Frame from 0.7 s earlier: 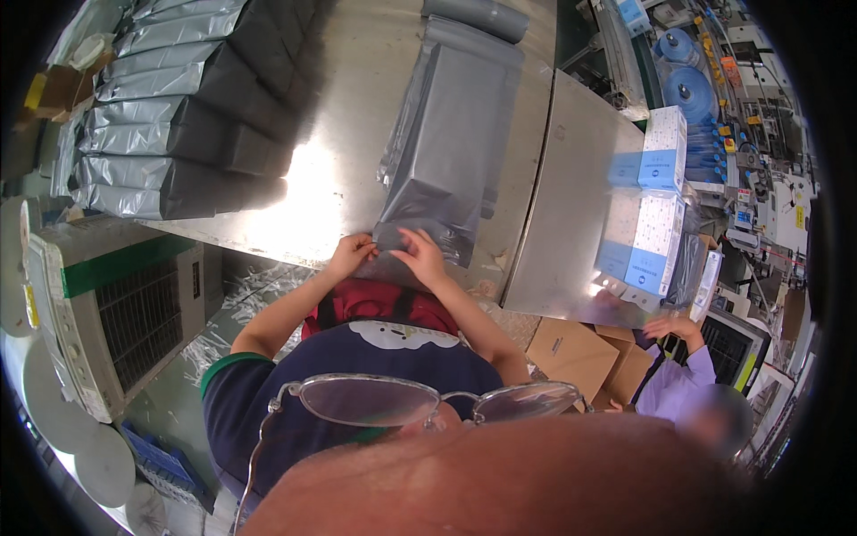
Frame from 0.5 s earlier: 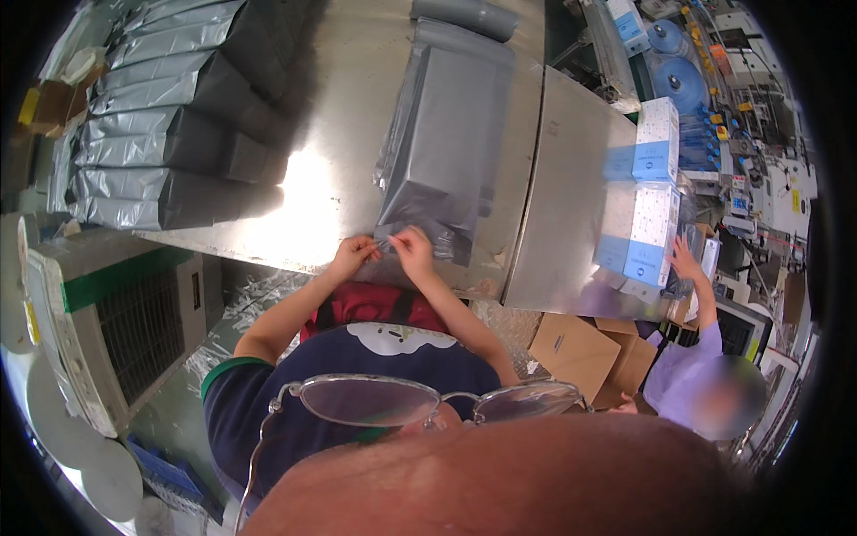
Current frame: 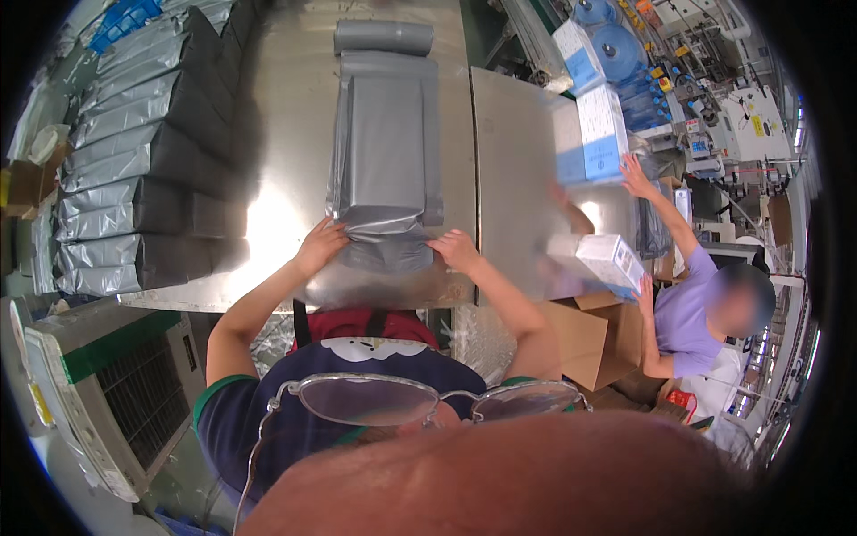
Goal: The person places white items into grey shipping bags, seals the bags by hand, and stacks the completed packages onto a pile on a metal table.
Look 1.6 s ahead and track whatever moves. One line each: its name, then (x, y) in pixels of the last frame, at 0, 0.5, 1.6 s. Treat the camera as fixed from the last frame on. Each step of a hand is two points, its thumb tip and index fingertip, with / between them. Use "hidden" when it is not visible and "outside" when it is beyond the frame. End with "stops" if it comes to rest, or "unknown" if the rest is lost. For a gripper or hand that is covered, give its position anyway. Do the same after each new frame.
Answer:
filled grey shipping bag: (386, 161) (387, 148) (169, 301)
left hand: (344, 247)/(346, 240) (355, 183)/(343, 182) (132, 322)/(115, 329)
right hand: (437, 249)/(433, 242) (428, 196)/(436, 188) (293, 273)/(278, 252)

